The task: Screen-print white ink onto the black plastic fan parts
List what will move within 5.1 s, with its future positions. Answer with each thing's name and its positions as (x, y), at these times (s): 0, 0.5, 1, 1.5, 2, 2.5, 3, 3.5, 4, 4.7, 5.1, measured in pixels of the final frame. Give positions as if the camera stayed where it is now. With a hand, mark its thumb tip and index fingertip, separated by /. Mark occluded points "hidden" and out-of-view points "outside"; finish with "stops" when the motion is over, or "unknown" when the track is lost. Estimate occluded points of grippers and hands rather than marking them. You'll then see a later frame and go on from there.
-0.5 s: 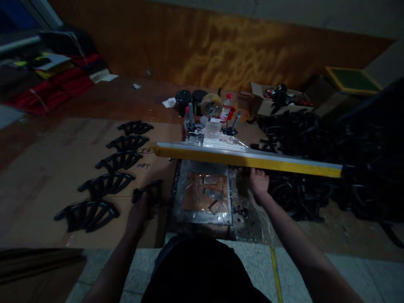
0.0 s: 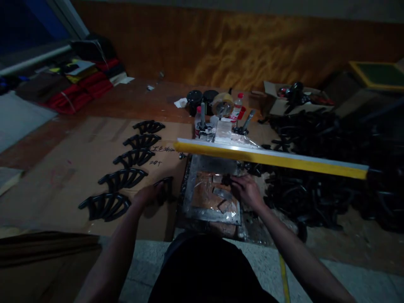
aluminium printing screen with yellow edge: (247, 154) (231, 175) (221, 188) (221, 188) (233, 179) (246, 153) (246, 153) (246, 153) (246, 153) (245, 152) (223, 187)
small ink squeegee: (223, 130) (223, 130) (216, 171) (214, 191) (225, 131) stops
black T-shaped plastic part: (175, 190) (155, 193) stops
black T-shaped plastic part: (228, 180) hidden hidden hidden hidden (207, 189) (187, 192) (168, 195) (149, 198) stops
black T-shaped plastic part: hidden hidden hidden hidden hidden hidden hidden hidden (250, 189) (214, 186) hidden

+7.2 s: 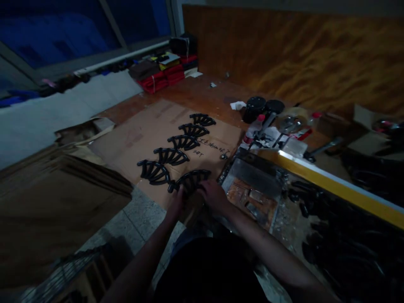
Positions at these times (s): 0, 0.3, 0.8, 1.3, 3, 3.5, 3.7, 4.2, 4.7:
aluminium printing screen with yellow edge: (325, 181) (325, 181) (325, 181) (325, 181) (325, 181) (325, 181) (325, 181) (325, 181) (297, 178)
black T-shaped plastic part: (205, 176) (204, 175) (208, 173) (203, 161) hidden hidden hidden (238, 133) (238, 133)
black T-shaped plastic part: (197, 178) (196, 177) (200, 172) (196, 159) hidden hidden hidden (234, 131) (234, 131)
black T-shaped plastic part: (190, 180) (189, 179) (193, 171) (187, 157) hidden hidden hidden (230, 130) (230, 130)
black T-shaped plastic part: (182, 183) (182, 181) (186, 173) (179, 159) hidden hidden hidden (225, 129) (225, 129)
black T-shaped plastic part: (174, 187) (175, 186) (178, 176) (171, 161) hidden hidden hidden (220, 129) (220, 129)
bunch of black plastic parts: hidden hidden hidden hidden (353, 290) (328, 252) (323, 246) hidden hidden
black T-shaped plastic part: hidden hidden hidden hidden hidden hidden hidden (299, 229) (248, 202)
left hand: (192, 188)/(194, 191) (186, 187)/(186, 190) (198, 188)/(197, 179) (196, 173)/(194, 164) unknown
right hand: (198, 190)/(199, 188) (199, 181)/(204, 182) (202, 180)/(204, 181) (206, 175)/(204, 174) outside (345, 270)/(342, 274) (327, 258)/(324, 257) (295, 231)/(301, 222) (255, 211)/(248, 202)

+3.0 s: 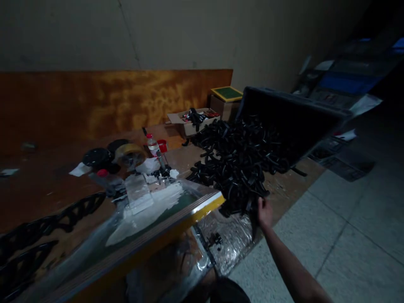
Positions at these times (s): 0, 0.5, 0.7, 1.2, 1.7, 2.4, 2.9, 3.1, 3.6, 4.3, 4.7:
aluminium printing screen with yellow edge: (148, 226) (148, 226) (148, 226) (148, 226) (153, 209) (173, 242) (176, 239) (175, 240) (172, 192) (167, 191) (170, 188)
small ink squeegee: (137, 189) (137, 189) (137, 189) (137, 189) (137, 189) (147, 230) (154, 270) (142, 243) (131, 191) stops
bunch of black plastic parts: (243, 200) (226, 198) (222, 199) hidden hidden hidden hidden hidden hidden hidden hidden
black T-shaped plastic part: hidden hidden hidden (200, 218) (166, 246) hidden hidden hidden (169, 241) (99, 281) (90, 292)
black T-shaped plastic part: hidden hidden hidden hidden hidden hidden hidden hidden hidden (208, 201) (165, 246)
right hand: (264, 195)/(266, 195) (234, 199)/(237, 198) (226, 204)/(228, 202) (198, 226)/(198, 212) (175, 247)/(167, 246) (163, 226)/(157, 223) (172, 253)/(168, 255) (156, 237)/(145, 230) (179, 223)/(183, 218) (210, 203)/(208, 200) (173, 245)/(164, 246)

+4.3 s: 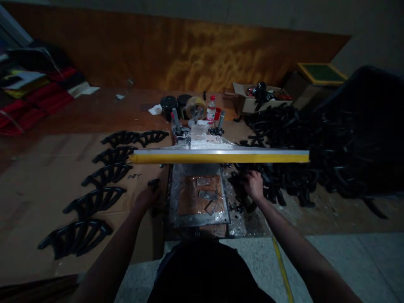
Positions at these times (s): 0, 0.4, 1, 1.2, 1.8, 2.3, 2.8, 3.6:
aluminium printing screen with yellow edge: (211, 152) (217, 150) (207, 190) (208, 189) (208, 190) (222, 150) (216, 152) (221, 151)
small ink squeegee: (199, 133) (199, 133) (196, 163) (196, 186) (193, 178) (199, 133) stops
black T-shaped plastic part: (243, 178) (199, 189) hidden hidden hidden (203, 188) (152, 186) hidden
black T-shaped plastic part: hidden hidden hidden hidden hidden hidden (224, 171) (199, 188)
left hand: (158, 188)/(153, 191) (159, 153)/(167, 157) (180, 194)/(177, 184) (180, 194)/(178, 186) (179, 193)/(176, 184) (161, 152)/(169, 150) (157, 189)/(161, 191) (157, 152)/(169, 153)
right hand: (245, 180)/(244, 177) (205, 192)/(198, 189) (208, 165)/(206, 154) (207, 188)/(204, 188) (201, 183)/(196, 176) (215, 182)/(219, 179) (224, 182)/(219, 179) (209, 192)/(201, 187)

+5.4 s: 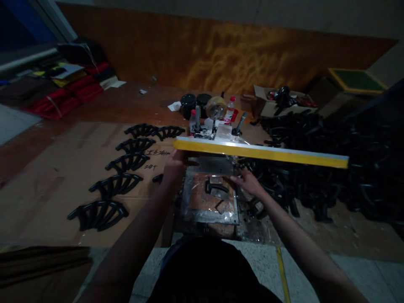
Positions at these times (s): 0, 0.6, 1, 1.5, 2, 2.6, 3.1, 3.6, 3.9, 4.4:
aluminium printing screen with yellow edge: (240, 149) (237, 152) (237, 152) (240, 152) (219, 189) (219, 189) (231, 178) (242, 153) stops
small ink squeegee: (223, 132) (223, 132) (223, 132) (223, 132) (217, 162) (211, 191) (220, 133) stops
black T-shaped plastic part: (215, 187) (150, 185) (151, 185) (153, 185) (153, 185) (153, 185) (153, 185) (153, 185) (153, 185) hidden
black T-shaped plastic part: hidden (246, 174) (247, 172) (211, 185) hidden hidden hidden hidden (150, 186) (154, 192)
left hand: (185, 147)/(189, 143) (161, 194)/(163, 193) unknown
right hand: (234, 176)/(236, 175) (248, 180)/(242, 176) (249, 181)/(246, 175) (219, 189)/(213, 185) (223, 166)/(223, 157) (219, 193)/(215, 193) (250, 147)/(247, 146) (211, 191)/(210, 190) unknown

